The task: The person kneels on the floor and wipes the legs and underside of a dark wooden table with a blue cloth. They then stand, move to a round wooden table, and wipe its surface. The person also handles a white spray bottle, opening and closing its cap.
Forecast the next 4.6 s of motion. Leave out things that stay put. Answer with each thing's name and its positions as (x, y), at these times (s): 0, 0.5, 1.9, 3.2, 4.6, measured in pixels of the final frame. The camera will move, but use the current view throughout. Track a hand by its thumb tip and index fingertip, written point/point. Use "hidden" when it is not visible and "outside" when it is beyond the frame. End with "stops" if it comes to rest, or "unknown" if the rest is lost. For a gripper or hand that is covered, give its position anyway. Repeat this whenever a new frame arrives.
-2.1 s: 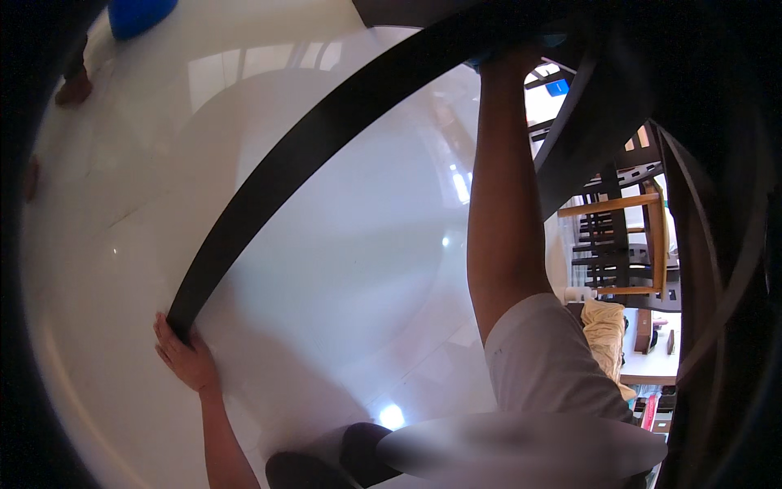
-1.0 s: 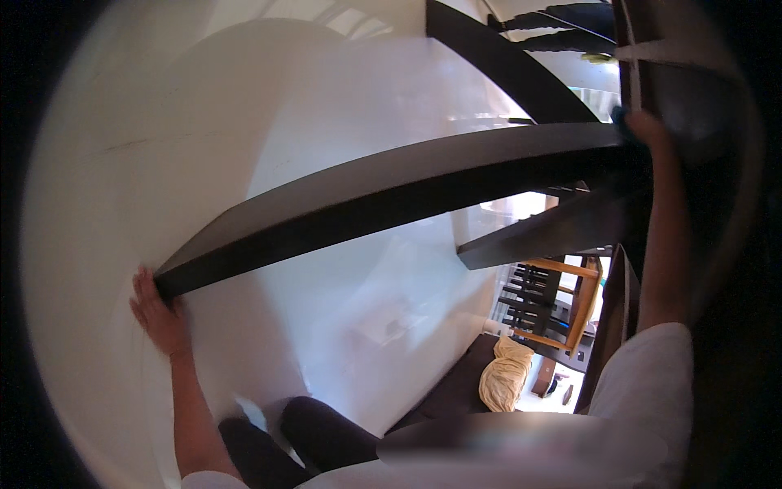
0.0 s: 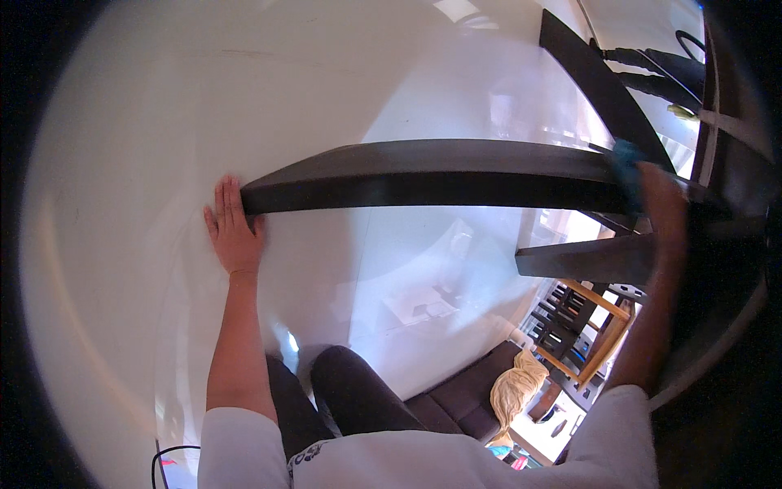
blue cleaning cloth: (628, 169) (295, 158) (664, 177) (728, 209) hidden
left hand: (254, 211)/(232, 176) (265, 207)/(241, 175) (235, 217)/(219, 188) (245, 223)/(220, 198) (241, 222)/(222, 196)
right hand: (638, 171)/(637, 161) (268, 179)/(282, 174) (653, 183)/(653, 188) (692, 183)/(703, 193) (703, 216)/(703, 218)

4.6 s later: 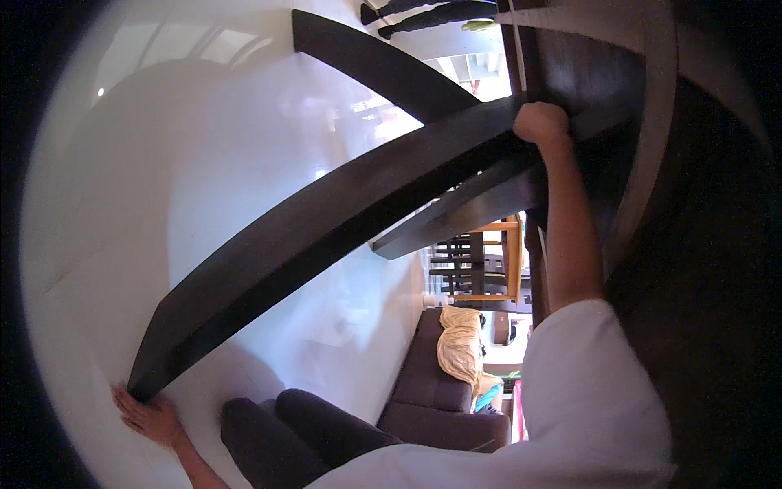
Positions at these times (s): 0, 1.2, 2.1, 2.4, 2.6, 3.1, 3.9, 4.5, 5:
blue cleaning cloth: hidden (569, 174) (271, 239) (340, 272) (493, 214) (451, 209) (267, 363) (353, 177) (351, 239)
left hand: (143, 392)/(118, 386) (124, 382)/(103, 375) (128, 380)/(101, 377) (129, 375)/(102, 371) (125, 379)/(99, 375) (124, 376)/(98, 371) (275, 339)/(265, 326) (341, 208)/(339, 186) (358, 254)/(356, 236)
right hand: (523, 120)/(526, 121) (547, 163)/(565, 151) (266, 247)/(267, 230) (364, 280)/(370, 265) (491, 217)/(501, 205) (431, 203)/(451, 192) (339, 304)/(344, 297) (325, 316)/(335, 306) (318, 315)/(329, 305)

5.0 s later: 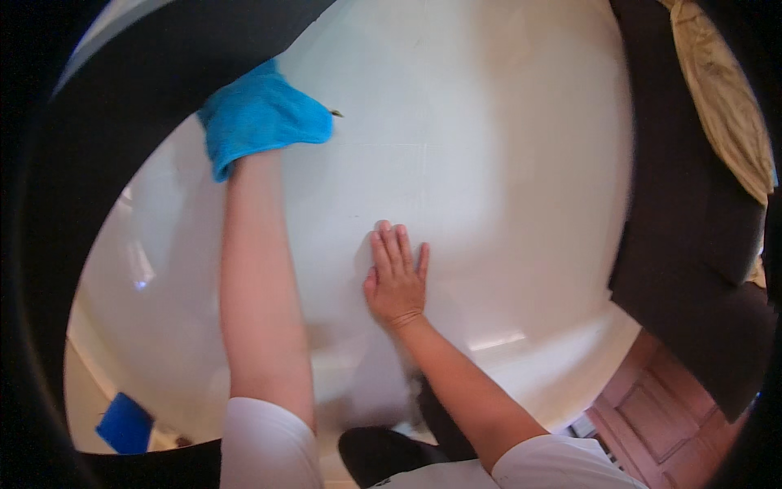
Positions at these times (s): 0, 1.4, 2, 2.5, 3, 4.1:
blue cleaning cloth: (259, 117) hidden hidden outside outside (273, 119)
left hand: (301, 102)/(269, 81) (294, 212)/(266, 180) (275, 217)/(245, 181) (276, 216)/(249, 185) (272, 227)/(244, 192) (285, 216)/(259, 186)

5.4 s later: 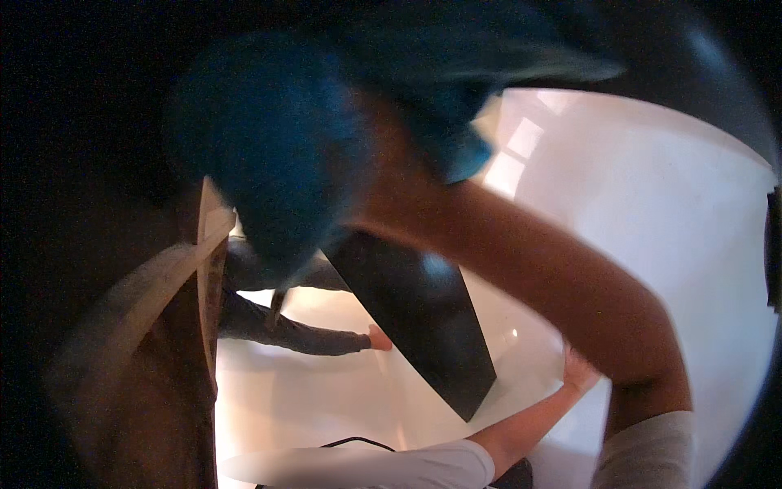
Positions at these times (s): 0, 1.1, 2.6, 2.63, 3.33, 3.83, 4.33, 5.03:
blue cleaning cloth: (305, 134) (360, 295) outside outside (326, 29) outside outside outside
left hand: (604, 346)/(604, 318) (379, 190)/(360, 179) (239, 5)/outside (224, 17)/outside outside unknown

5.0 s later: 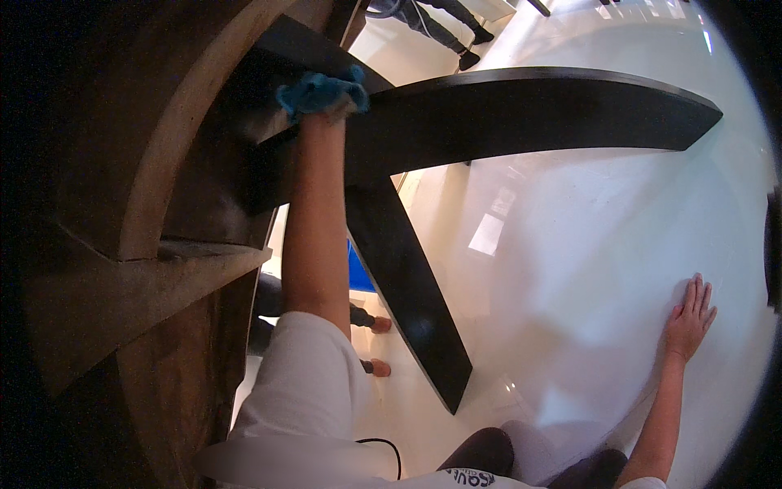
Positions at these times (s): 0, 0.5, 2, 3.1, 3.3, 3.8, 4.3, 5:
blue cleaning cloth: (323, 94) (326, 137) (448, 99) (705, 141) (707, 224) (430, 150) (676, 116) (620, 280)
left hand: (362, 72)/(358, 77) (326, 109)/(328, 96) (391, 48)/(377, 23) (681, 124)/(689, 116) (695, 197)/(705, 185) (426, 132)/(406, 109) (688, 122)/(704, 108) (620, 260)/(631, 252)
right hand: (688, 307)/(696, 277) (691, 307)/(699, 278) (686, 308)/(696, 277) (683, 310)/(691, 280) (688, 311)/(697, 281) (676, 312)/(689, 282) (669, 318)/(686, 284) (682, 317)/(692, 281)

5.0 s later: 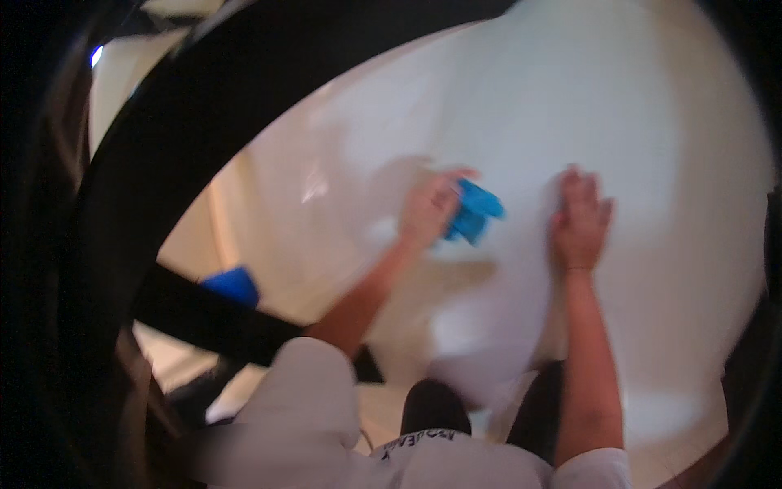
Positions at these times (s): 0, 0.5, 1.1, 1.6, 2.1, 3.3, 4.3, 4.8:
blue cleaning cloth: (470, 208) (446, 308) (426, 316) (414, 311) (405, 307) outside (667, 413) (665, 429)
left hand: (460, 185)/(471, 168) (473, 315)/(467, 297) (443, 315)/(440, 300) unknown
right hand: (571, 212)/(571, 172) (583, 284)/(574, 260) (544, 280)/(547, 257) (548, 394)/(557, 382) (537, 406)/(547, 395) outside (664, 410)/(672, 395) (652, 421)/(668, 408)

